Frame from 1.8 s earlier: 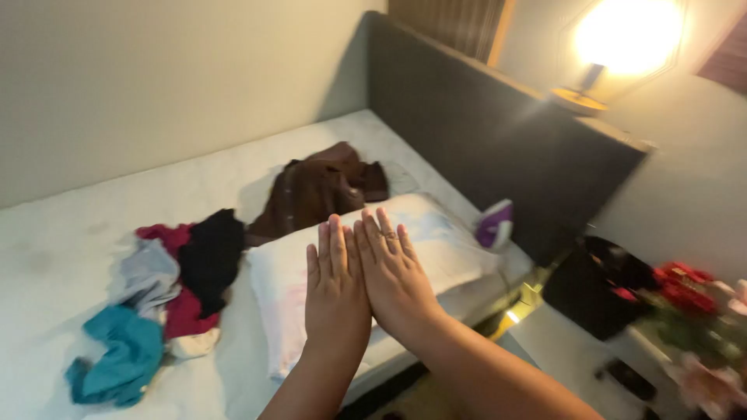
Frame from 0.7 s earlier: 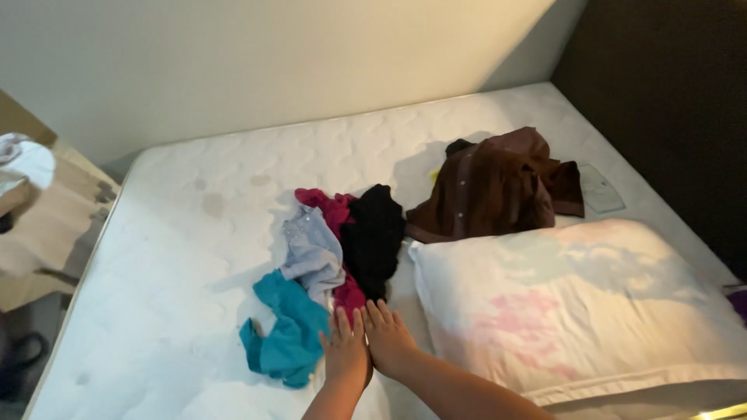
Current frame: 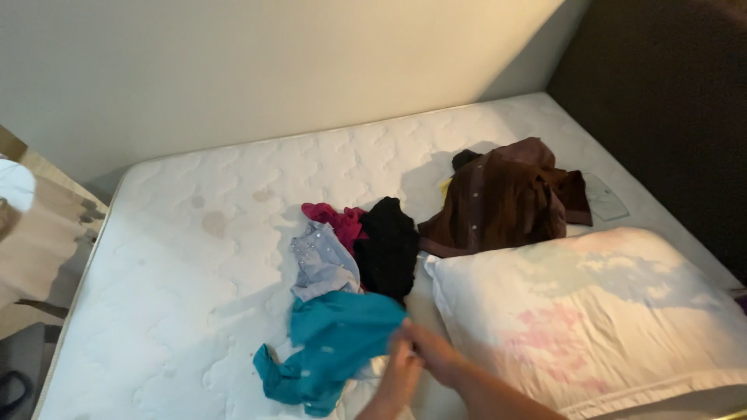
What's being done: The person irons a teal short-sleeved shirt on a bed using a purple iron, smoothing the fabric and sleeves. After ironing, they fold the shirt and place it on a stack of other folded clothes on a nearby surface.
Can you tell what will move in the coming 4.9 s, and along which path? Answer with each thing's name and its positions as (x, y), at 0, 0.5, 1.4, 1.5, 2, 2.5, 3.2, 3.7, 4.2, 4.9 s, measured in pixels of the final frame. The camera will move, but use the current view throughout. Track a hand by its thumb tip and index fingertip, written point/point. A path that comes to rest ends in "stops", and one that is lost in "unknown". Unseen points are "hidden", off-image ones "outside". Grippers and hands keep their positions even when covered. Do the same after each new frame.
teal short-sleeved shirt: (333, 344) (522, 326) outside outside outside outside outside outside outside outside
left hand: (416, 356)/(409, 330) (500, 327)/(505, 306) (729, 386)/outside outside (570, 302)/(572, 280) (654, 284)/(660, 272) (596, 355)/(587, 343) outside/(739, 350) (685, 361)/(672, 356) (698, 402)/(686, 372)
right hand: (408, 326)/(400, 335) (551, 289)/(540, 279) outside/(733, 341) (736, 401)/(708, 372) outside outside outside (745, 399)/(728, 350) outside outside

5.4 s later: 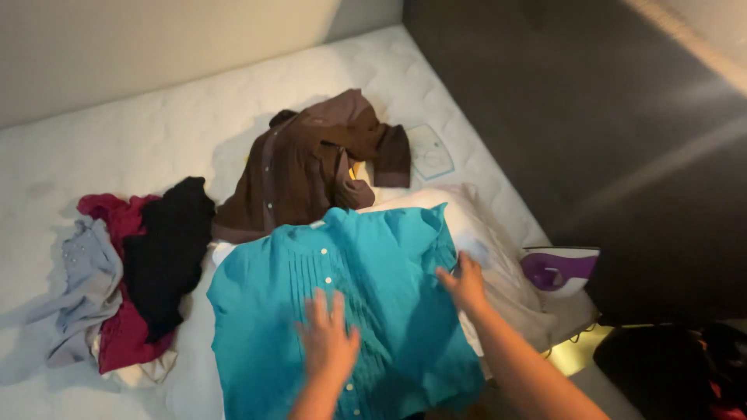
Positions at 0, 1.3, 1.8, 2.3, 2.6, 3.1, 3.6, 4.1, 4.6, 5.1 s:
teal short-sleeved shirt: (350, 309) (352, 288) stops
purple and white iron: (558, 270) (541, 267) (525, 312) (375, 278) (370, 262) (353, 277) (352, 273) (349, 268) (348, 258) (347, 253)
left hand: (355, 330)/(336, 293) (479, 344)/(497, 323) (371, 297)/(359, 269) (365, 295)/(356, 264) (360, 287)/(349, 258) (357, 289)/(349, 262) stops
right hand: (438, 268)/(459, 252) (528, 286)/(541, 285) (528, 351)/(541, 329) (383, 289)/(388, 260) (381, 258)/(389, 236) (367, 292)/(374, 266) (365, 282)/(372, 256) (364, 276)/(372, 252) (360, 260)/(372, 241) (359, 252)/(372, 235)

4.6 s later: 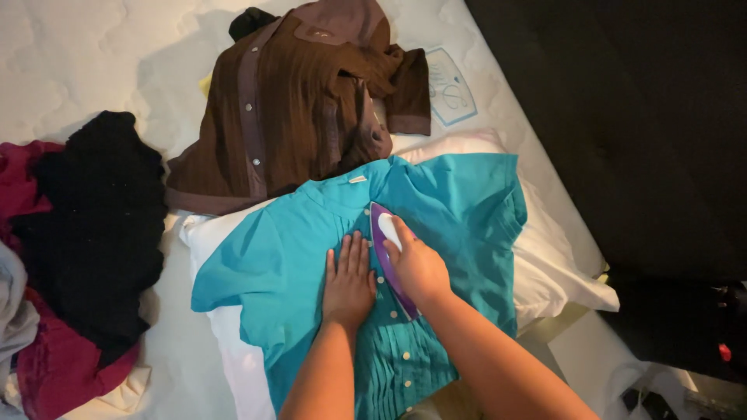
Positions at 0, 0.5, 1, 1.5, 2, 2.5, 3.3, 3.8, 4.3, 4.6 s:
purple and white iron: (393, 254) (390, 247) (386, 235) (379, 220) (378, 214) (430, 236) (371, 365) (348, 273) (328, 263) (334, 253)
left hand: (373, 271)/(364, 240) (373, 270)/(363, 238) (372, 268)/(362, 237) (373, 270)/(362, 238) (374, 272)/(364, 239) (376, 314)/(368, 280) (326, 324)/(331, 290) (321, 303)/(306, 264) stops
right hand: (387, 243)/(397, 218) (383, 232)/(394, 208) (378, 217)/(391, 194) (371, 198)/(383, 180) (371, 189)/(382, 172) (437, 241)/(435, 225) (374, 385)/(379, 336) (348, 265)/(360, 238) (319, 254)/(336, 230) (328, 238)/(350, 214)

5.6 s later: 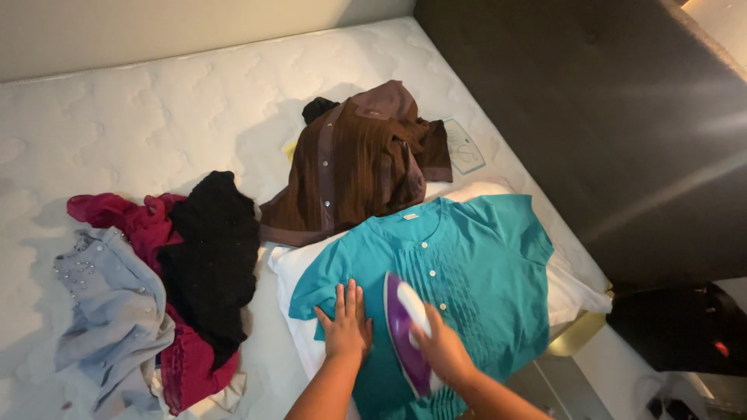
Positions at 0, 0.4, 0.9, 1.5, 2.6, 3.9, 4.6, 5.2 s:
teal short-sleeved shirt: (438, 294) (438, 294) (438, 302) (443, 308) stops
purple and white iron: (411, 331) (431, 355) (409, 380) (412, 400) (423, 364) (424, 369) (433, 335) (439, 350)
left hand: (370, 319)/(357, 286) (350, 332)/(337, 305) (358, 389)/(351, 389) (356, 393)/(353, 396) (373, 377)/(368, 342) (380, 387)/(369, 343) (396, 386)/(393, 341) (394, 381)/(394, 340)
right hand: (413, 328)/(424, 306) (439, 375)/(440, 335) (429, 392)/(411, 358) (420, 410)/(403, 370) (433, 384)/(429, 339) (440, 390)/(435, 344) (446, 351)/(450, 310) (446, 364)/(447, 322)

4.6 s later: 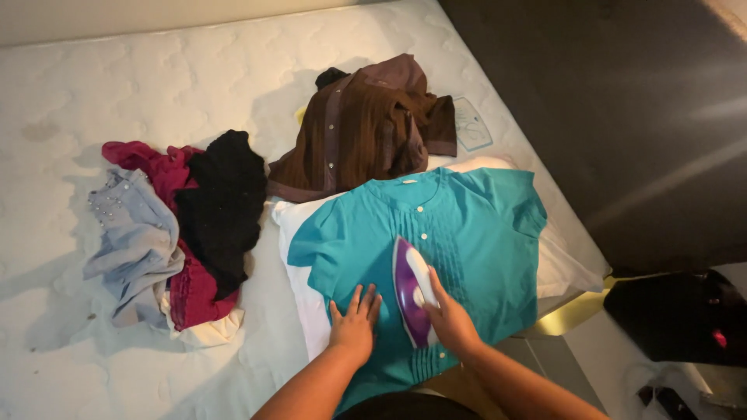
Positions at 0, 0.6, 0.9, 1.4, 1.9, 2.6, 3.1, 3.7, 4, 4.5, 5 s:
purple and white iron: (414, 291) (417, 303) (418, 296) (402, 245) (413, 296) (471, 276) (451, 254) (460, 253) (481, 257) (477, 241) (500, 242)
left hand: (376, 336)/(378, 295) (374, 330)/(379, 293) (375, 335)/(376, 296) (374, 334)/(374, 295) (372, 336)/(375, 296) (393, 326)/(397, 295) (418, 329)/(394, 298) (421, 315)/(392, 294) (425, 322)/(395, 293) (426, 322)/(398, 292) (431, 326)/(396, 291)
right hand: (425, 306)/(433, 268) (422, 316)/(429, 278) (424, 312)/(428, 275) (405, 249)/(412, 219) (417, 310)/(422, 273) (499, 290)/(468, 257) (474, 258)/(443, 239) (476, 264)/(450, 241) (490, 270)/(467, 243) (491, 250)/(474, 219) (508, 242)/(493, 210)

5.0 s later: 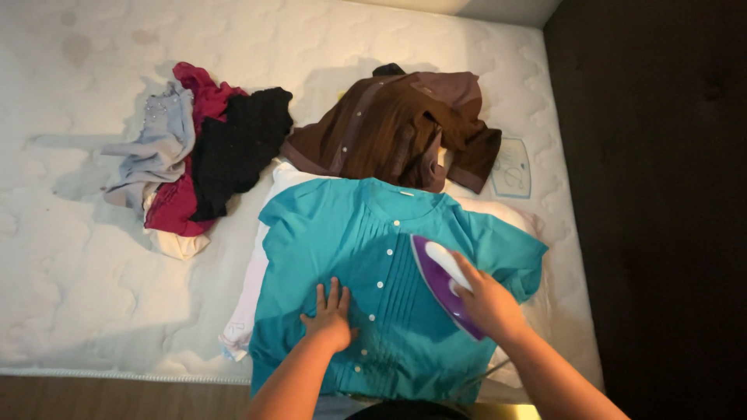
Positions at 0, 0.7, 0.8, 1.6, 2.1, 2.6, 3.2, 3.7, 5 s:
purple and white iron: (447, 281) (403, 237) (407, 236) (414, 308) (420, 313) (414, 313) (419, 316) (408, 296) (412, 292)
left hand: (358, 334)/(345, 287) (346, 330)/(345, 286) (341, 330)/(344, 287) (347, 337)/(344, 284) (345, 337)/(346, 286) (341, 335)/(346, 284) (347, 336)/(344, 285) (353, 343)/(344, 285) (365, 346)/(378, 295)
right hand: (454, 285)/(455, 247) (416, 244)/(402, 216) (419, 242)/(407, 213) (427, 322)/(398, 294) (430, 328)/(403, 298) (415, 338)/(399, 301) (420, 345)/(427, 299) (412, 317)/(424, 274) (407, 313)/(422, 276)

